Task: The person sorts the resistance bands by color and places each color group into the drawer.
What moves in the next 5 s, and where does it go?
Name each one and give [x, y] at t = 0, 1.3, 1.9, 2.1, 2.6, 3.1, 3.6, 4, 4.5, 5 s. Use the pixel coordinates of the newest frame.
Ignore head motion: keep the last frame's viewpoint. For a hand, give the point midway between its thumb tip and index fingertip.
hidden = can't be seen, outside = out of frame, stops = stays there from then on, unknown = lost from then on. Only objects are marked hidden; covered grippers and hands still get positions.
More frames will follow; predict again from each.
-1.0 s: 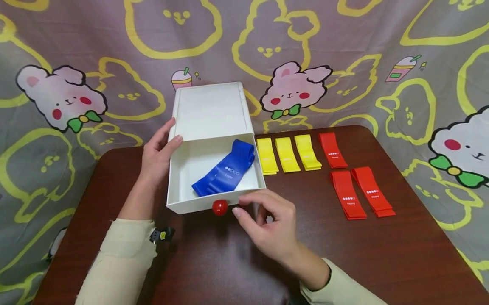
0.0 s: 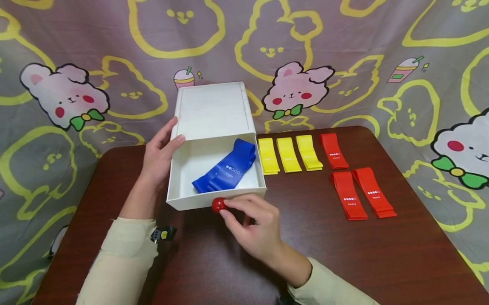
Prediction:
white drawer with red knob: [216, 180] [214, 166] [215, 156] [215, 153] [215, 148] stops
right hand: [222, 209] [220, 178] [220, 162] [219, 158] [218, 152] [219, 151] [225, 164] [218, 168] [218, 168] [218, 174]

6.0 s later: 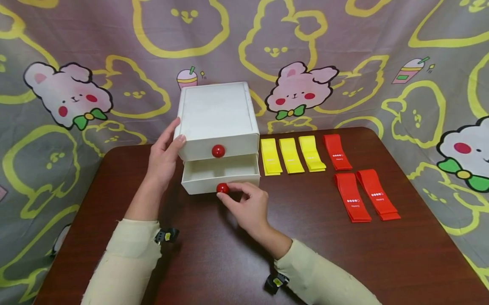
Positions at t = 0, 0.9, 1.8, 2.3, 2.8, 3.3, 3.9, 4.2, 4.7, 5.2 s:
white drawer with red knob: [221, 175] [221, 182] stops
right hand: [221, 191] [223, 207] [228, 217] [254, 220] [291, 196] [325, 173] [341, 173] [346, 173] [348, 178] [355, 180]

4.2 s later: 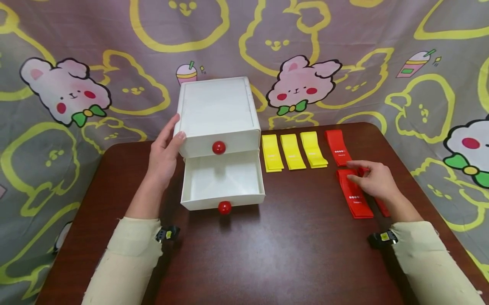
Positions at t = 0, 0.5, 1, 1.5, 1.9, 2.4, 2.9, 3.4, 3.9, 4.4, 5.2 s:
red resistance band: [355, 195] [355, 194] [355, 194] [350, 184] [340, 174] [327, 159] [307, 143] [271, 145] [234, 164] [207, 181] [217, 180]
right hand: [349, 170] [350, 174] [358, 177] [362, 172] [360, 164] [354, 152] [336, 133] [300, 130] [252, 152] [217, 170] [226, 163]

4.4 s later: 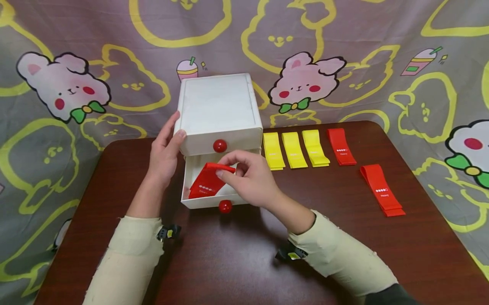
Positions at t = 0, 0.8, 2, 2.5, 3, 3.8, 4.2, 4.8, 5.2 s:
red resistance band: [209, 181] [218, 179] [227, 175] stops
right hand: [219, 169] [227, 162] [245, 155] [265, 158] [292, 160] [334, 159] [347, 158] [362, 161] [367, 164]

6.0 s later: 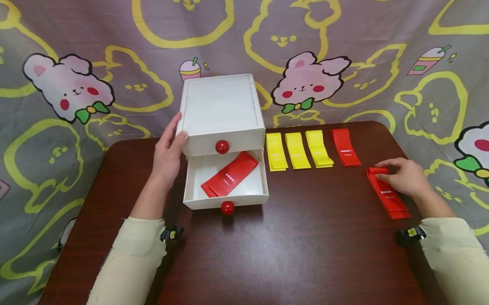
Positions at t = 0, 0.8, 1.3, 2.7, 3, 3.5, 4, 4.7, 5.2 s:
red resistance band: [387, 194] [379, 186] [361, 172] [317, 151] [304, 147] [274, 150] [233, 172] [217, 181] [224, 180]
right hand: [379, 171] [383, 167] [379, 158] [341, 141] [330, 135] [296, 133] [249, 157] [227, 170] [234, 166]

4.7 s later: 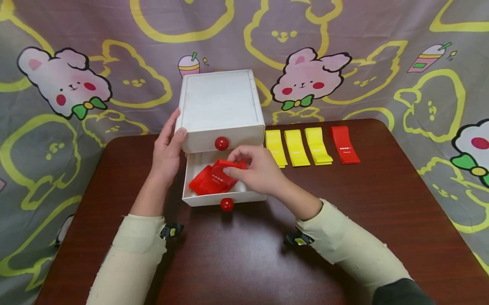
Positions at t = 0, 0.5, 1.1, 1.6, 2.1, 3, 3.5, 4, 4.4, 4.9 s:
red resistance band: [216, 179] [223, 178] [227, 177] [231, 175] stops
right hand: [226, 167] [234, 163] [241, 160] [250, 157] [264, 155] [312, 147] [327, 135] [337, 128] [340, 127] [341, 127]

